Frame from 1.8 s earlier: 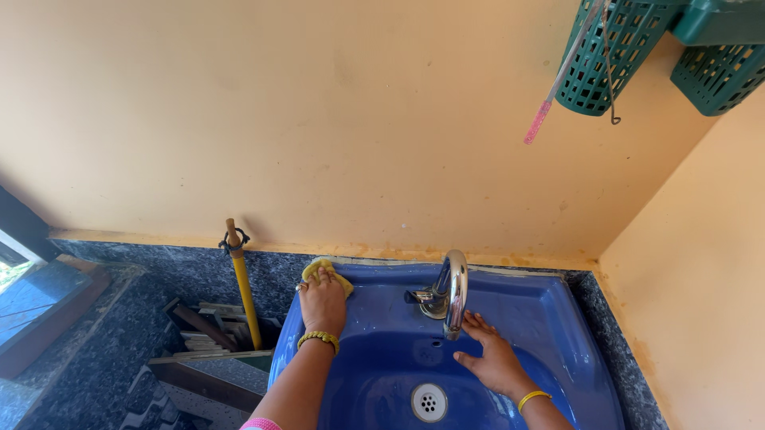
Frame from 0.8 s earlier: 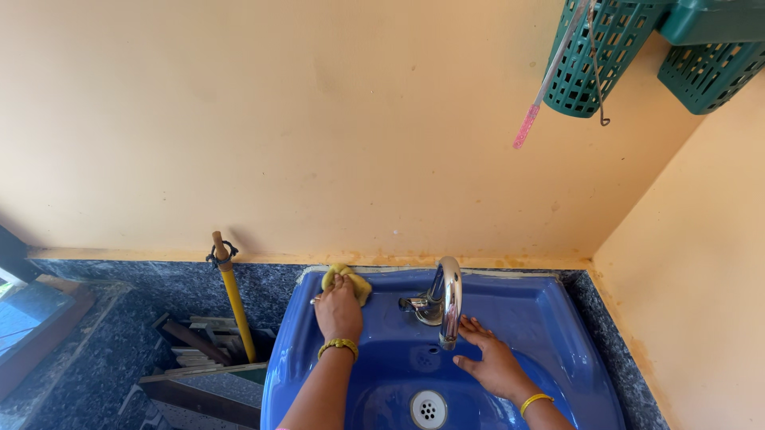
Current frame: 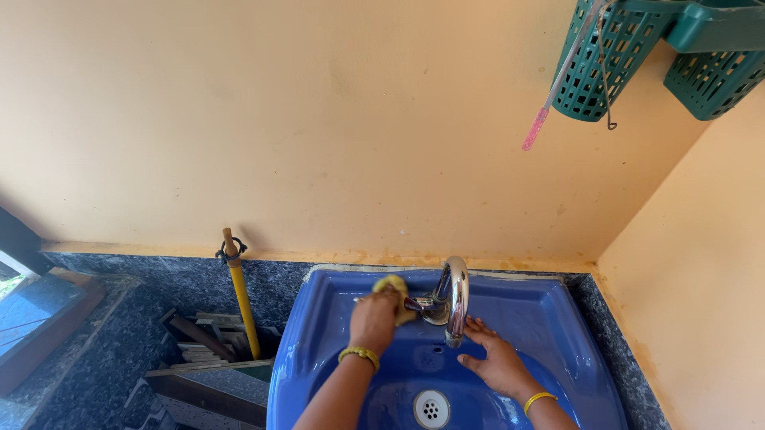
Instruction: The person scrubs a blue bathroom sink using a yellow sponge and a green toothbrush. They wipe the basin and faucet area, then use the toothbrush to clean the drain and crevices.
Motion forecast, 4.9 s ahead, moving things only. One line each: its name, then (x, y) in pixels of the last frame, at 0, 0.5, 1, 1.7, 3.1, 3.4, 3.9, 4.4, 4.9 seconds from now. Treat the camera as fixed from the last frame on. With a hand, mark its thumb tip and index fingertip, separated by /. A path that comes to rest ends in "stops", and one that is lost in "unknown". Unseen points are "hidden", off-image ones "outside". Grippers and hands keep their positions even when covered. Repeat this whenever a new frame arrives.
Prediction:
yellow sponge: (394, 295) (366, 302) (399, 305) (416, 326) (364, 324) (358, 327) (348, 334) stops
left hand: (388, 301)/(391, 303) (362, 308)/(367, 309) (398, 324)/(401, 300) (413, 342)/(414, 315) (363, 340)/(360, 314) (360, 348)/(354, 319) (345, 354)/(341, 325) stops

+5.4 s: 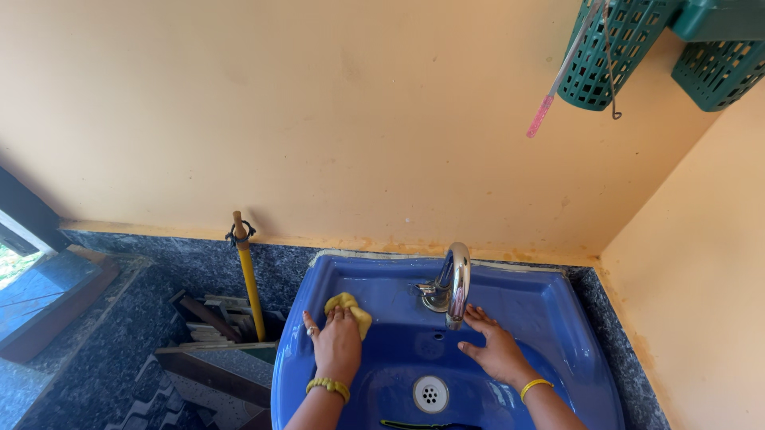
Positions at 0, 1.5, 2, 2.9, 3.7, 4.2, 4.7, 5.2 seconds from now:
yellow sponge: (348, 312) (401, 316) (410, 317) (420, 316) (386, 297) stops
green and black toothbrush: (427, 426) (427, 426) hidden hidden hidden (434, 416) (451, 408) (455, 375)
left hand: (344, 329)/(345, 310) (396, 327)/(401, 305) (405, 331)/(409, 305) (417, 332)/(419, 306) (381, 317)/(383, 290) (386, 317)/(385, 313) stops
right hand: (461, 344)/(464, 310) (460, 345)/(464, 310) (460, 345)/(464, 310) (461, 344)/(465, 307) (434, 426)/(435, 414) (455, 423)/(455, 418) (434, 409)/(438, 395) (463, 368)/(457, 370)

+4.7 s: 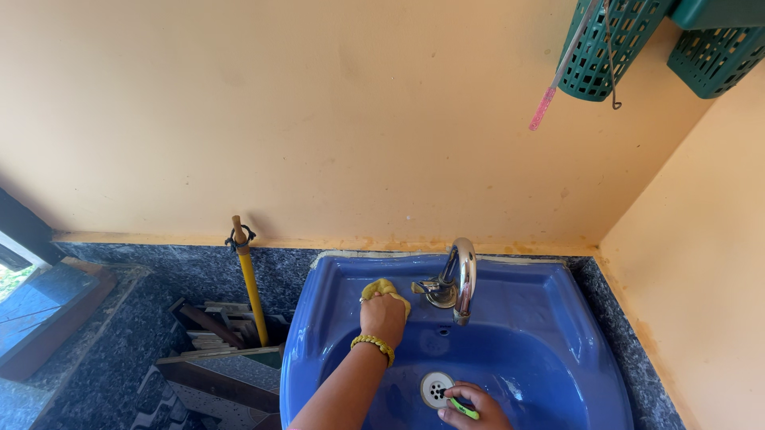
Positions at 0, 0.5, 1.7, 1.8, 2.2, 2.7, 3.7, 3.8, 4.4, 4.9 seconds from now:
green and black toothbrush: (461, 407) (464, 374) (462, 408) (460, 408) (461, 410) (461, 415) (467, 408) (463, 413) (467, 409) (469, 405)
left hand: (391, 317)/(391, 317) (391, 318)/(391, 317) (391, 314)/(389, 314) (391, 315)/(390, 314) (391, 316)/(390, 313) (391, 314)/(390, 314) (389, 315)/(389, 314) (389, 315)/(389, 314) (390, 310)/(390, 309) (390, 306)/(387, 293)
right hand: (443, 409)/(446, 396) (470, 367)/(464, 369) (474, 420)/(478, 421) (471, 420)/(476, 422) (474, 422)/(478, 425) outside/(479, 429) (486, 423)/(487, 417) (475, 426)/(480, 428) (482, 424)/(484, 420) (484, 421)/(486, 416)

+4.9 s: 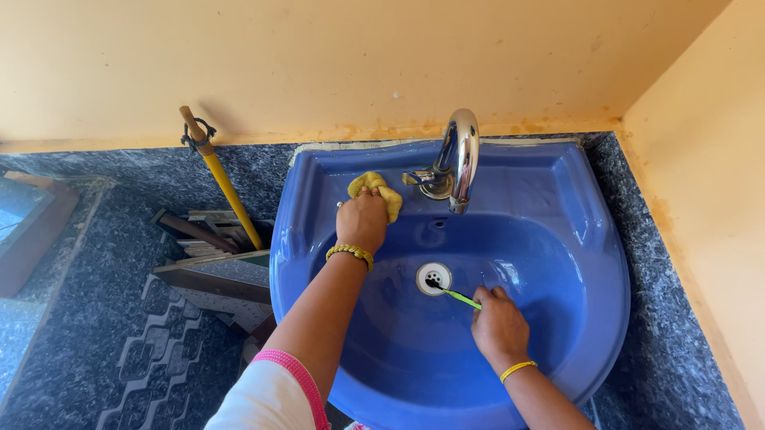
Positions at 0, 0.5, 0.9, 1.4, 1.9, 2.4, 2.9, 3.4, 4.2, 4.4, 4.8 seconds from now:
yellow sponge: (375, 193) (374, 212) (387, 292) (386, 313) stops
green and black toothbrush: (460, 297) (452, 304) (455, 299) (459, 305) (452, 308) (444, 310) (447, 309) (462, 300) (463, 293) (453, 306) (459, 301)
left hand: (376, 207)/(372, 194) (368, 228)/(374, 210) (377, 301)/(383, 299) (376, 337)/(378, 336) (380, 342)/(385, 330) (379, 340)/(383, 333) (377, 338)/(382, 333) (374, 336)/(384, 322) (378, 327)/(385, 319) stops
right hand: (475, 310)/(477, 306) (457, 315)/(461, 314) (469, 312)/(470, 308) (472, 320)/(475, 315) (465, 322)/(469, 323) (452, 322)/(461, 325) (458, 324)/(465, 324) (478, 308)/(482, 306) (483, 299)/(477, 296) (470, 313)/(470, 310) (479, 306)/(477, 302)

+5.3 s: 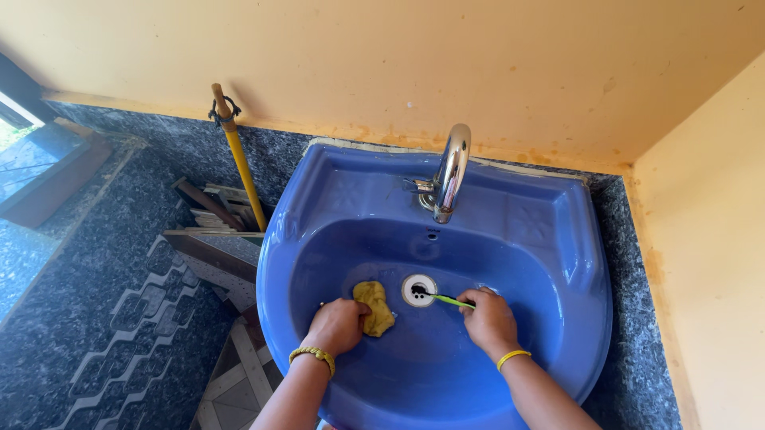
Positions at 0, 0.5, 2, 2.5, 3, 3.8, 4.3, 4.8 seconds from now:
right hand: (464, 307)/(462, 301) (461, 308)/(462, 299) (454, 310)/(457, 307) (484, 312)/(483, 312) (465, 309)/(468, 307) (466, 308)/(471, 308) (462, 307)/(467, 305) (465, 301)/(468, 295)

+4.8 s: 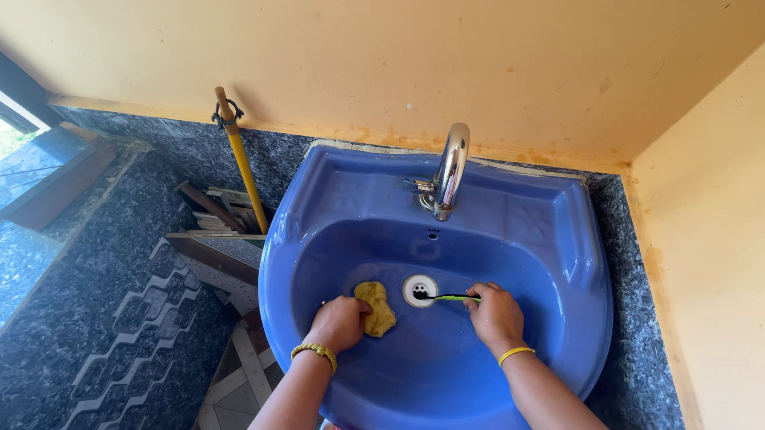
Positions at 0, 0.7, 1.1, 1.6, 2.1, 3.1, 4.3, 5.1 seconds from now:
green and black toothbrush: (452, 297) (453, 291) (451, 295) (451, 295) (452, 289) (429, 306) (451, 255) (453, 266)
right hand: (466, 303)/(470, 296) (451, 297)/(452, 286) (458, 291)/(456, 293) (459, 293)/(458, 290) (461, 290)/(462, 287) (448, 307)/(450, 301) (471, 267)/(475, 258) (472, 265)/(482, 259)

